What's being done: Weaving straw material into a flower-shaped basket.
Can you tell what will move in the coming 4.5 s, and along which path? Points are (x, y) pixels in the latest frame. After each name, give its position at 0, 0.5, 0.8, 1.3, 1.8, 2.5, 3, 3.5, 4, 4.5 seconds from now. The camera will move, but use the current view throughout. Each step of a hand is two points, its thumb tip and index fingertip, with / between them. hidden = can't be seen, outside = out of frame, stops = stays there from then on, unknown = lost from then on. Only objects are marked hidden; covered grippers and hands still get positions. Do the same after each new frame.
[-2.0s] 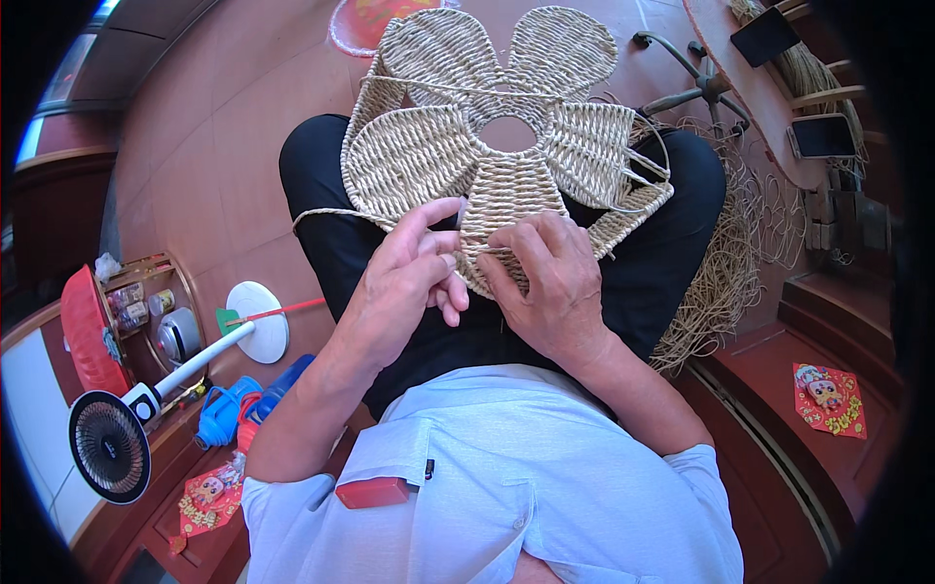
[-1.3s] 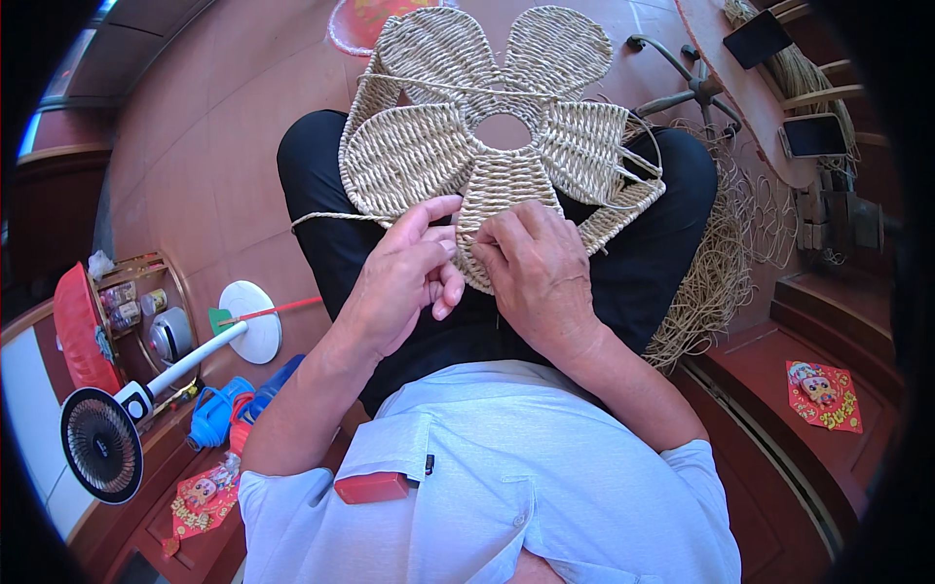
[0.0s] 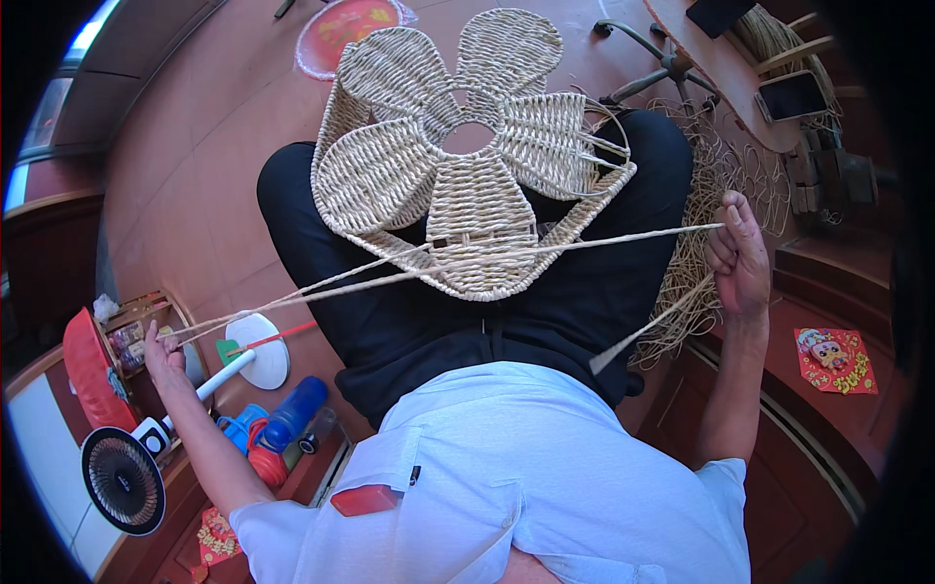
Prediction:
long twisted straw strand: (365, 285) (351, 323) (483, 287) (356, 324) (479, 241) (333, 302) (330, 302) (337, 305) stops
left hand: (152, 316)/(155, 330) (484, 321)/(487, 261) (426, 317)/(430, 282) (479, 322)/(480, 302) (420, 259)/(418, 250) (459, 249)/(453, 243) (458, 247)/(454, 240) (468, 252)/(463, 249) stops
right hand: (733, 209)/(723, 199) (507, 297)/(503, 291) (554, 283)/(548, 279) (519, 304)/(521, 298) (550, 248)/(543, 196) (538, 252)/(508, 206) (538, 248)/(514, 200) (537, 251)/(509, 207) (530, 246)/(502, 215) (530, 251)/(505, 208)

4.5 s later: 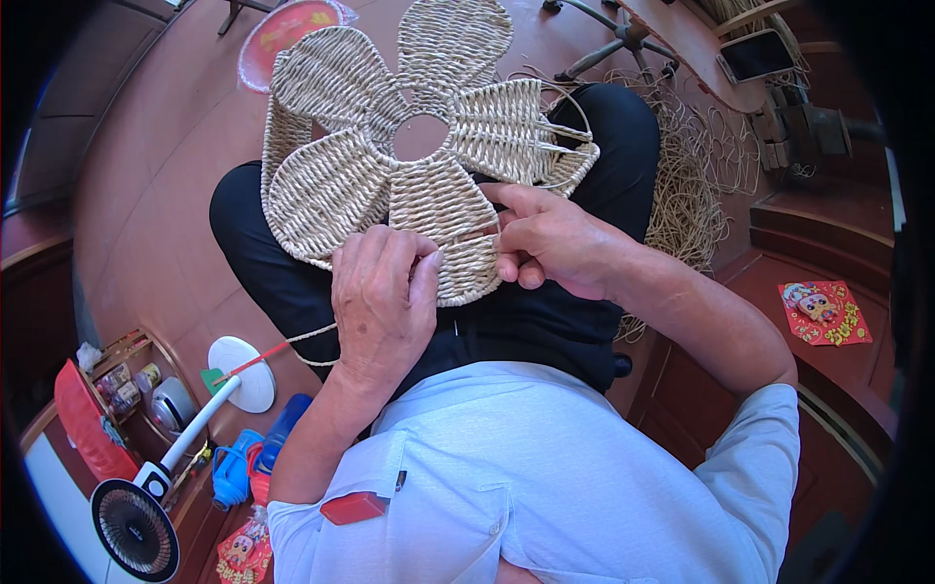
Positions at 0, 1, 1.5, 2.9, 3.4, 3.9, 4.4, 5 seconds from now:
long twisted straw strand: (304, 336) (284, 349) (544, 247) (527, 274) (609, 232) (609, 231) (610, 227) (617, 219)
left hand: (431, 255)/(422, 258) (446, 248)/(440, 240) (125, 297)/(126, 296) (474, 267)/(498, 233) (484, 276)/(493, 236) (484, 277)/(492, 235) (462, 256)/(477, 227) (467, 250)/(479, 230)
right hand: (496, 244)/(465, 202) (487, 304)/(470, 170) (763, 201)/(761, 199) (522, 217)/(526, 212) (521, 248)/(515, 223) (521, 276)/(519, 215) (517, 262)/(519, 194) (507, 229)/(502, 184)

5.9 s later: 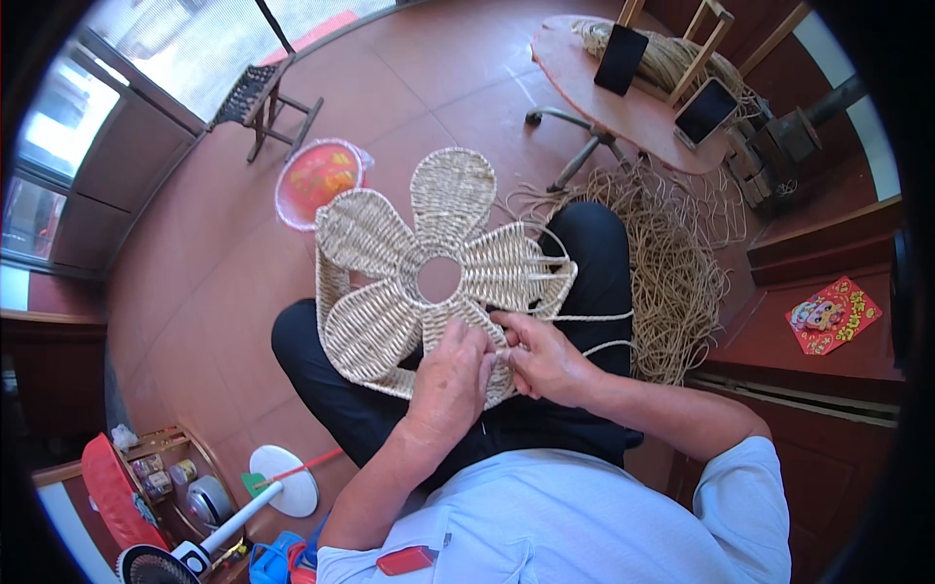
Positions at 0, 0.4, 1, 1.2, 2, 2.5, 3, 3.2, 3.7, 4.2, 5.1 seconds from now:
long twisted straw strand: (606, 317) (604, 318) (328, 361) (274, 358) (453, 276) (447, 335) (420, 338) (418, 338) (368, 371) (378, 360) (367, 363)
left hand: (487, 359)/(485, 349) (500, 368)/(505, 345) (99, 394)/(110, 390) (69, 392)/(81, 392) (483, 373)/(504, 340) (495, 369)/(503, 337) (497, 369)/(503, 341) (495, 367)/(502, 340) (441, 355)/(464, 341) (479, 359)/(484, 346) (498, 371)/(498, 357)
right hand: (504, 353)/(490, 321) (506, 364)/(502, 322) (528, 314)/(530, 336) (542, 288)/(549, 321) (574, 243)/(566, 279) (557, 327)/(554, 286) (536, 356)/(522, 289) (539, 358)/(524, 287) (537, 360)/(513, 283) (526, 363)/(505, 281) (517, 367)/(497, 288)

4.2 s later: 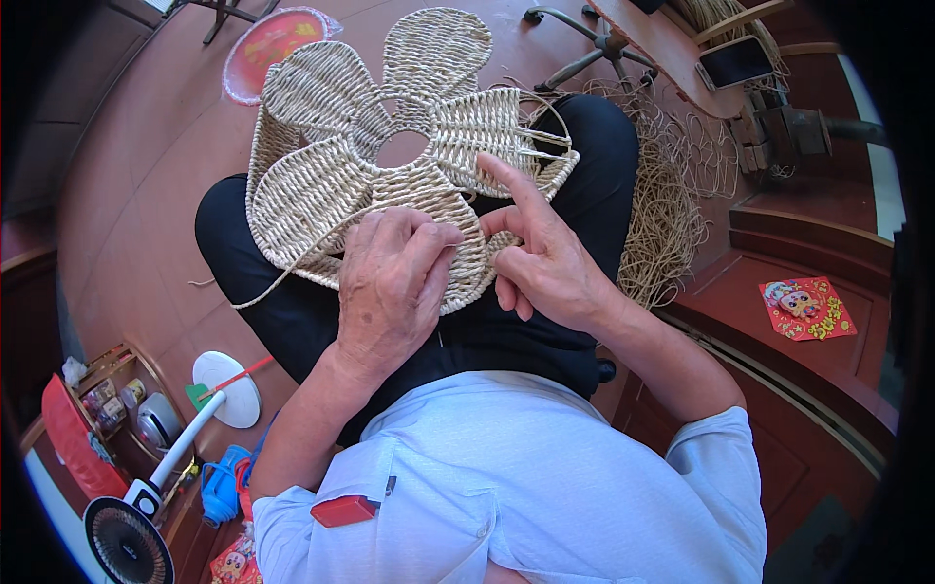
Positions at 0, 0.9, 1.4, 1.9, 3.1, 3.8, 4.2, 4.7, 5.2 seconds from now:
long twisted straw strand: (318, 244) (302, 245) (399, 192) (448, 173) (477, 179) (493, 250) (537, 250) (525, 246) (520, 244)
left hand: (445, 250)/(454, 234) (469, 267)/(473, 250) (84, 292)/(97, 273) (90, 303)/(102, 294) (401, 273)/(404, 259) (409, 296)/(417, 272) (405, 296)/(414, 272) (387, 275)/(401, 224) (393, 274)/(411, 226)
right hand: (503, 262)/(488, 160) (492, 266)/(485, 158) (667, 133)/(635, 112) (754, 135)/(749, 139) (536, 167)/(512, 175) (518, 248)/(520, 237) (508, 250)/(511, 239) (484, 244)/(492, 235) (485, 240)/(493, 233)

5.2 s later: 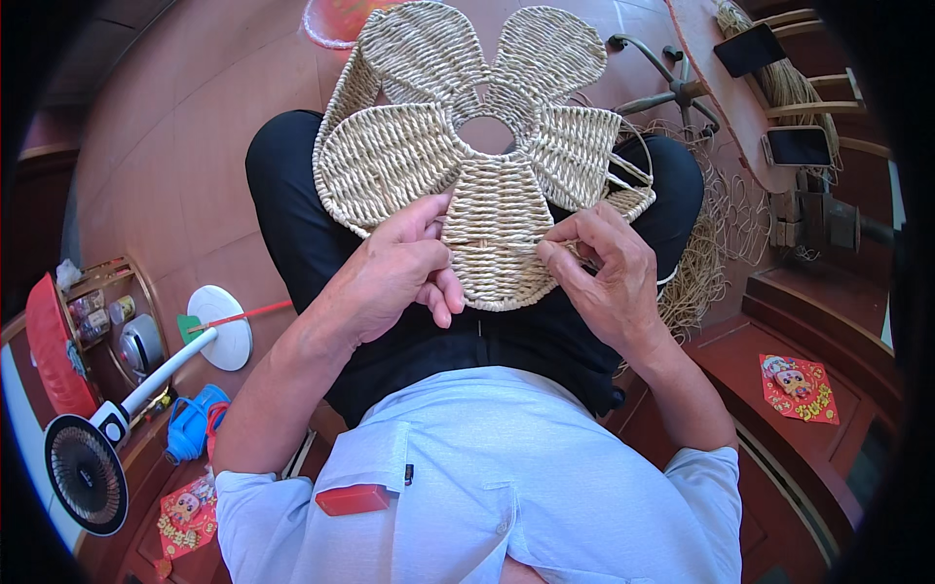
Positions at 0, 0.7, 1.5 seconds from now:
long twisted straw strand: (581, 260) (648, 286) (567, 140)
left hand: (454, 257)/(476, 212) (443, 255)/(465, 207) (415, 260)/(407, 260)
right hand: (549, 247)/(558, 242) (495, 257)/(493, 236) (783, 112)/(731, 75)

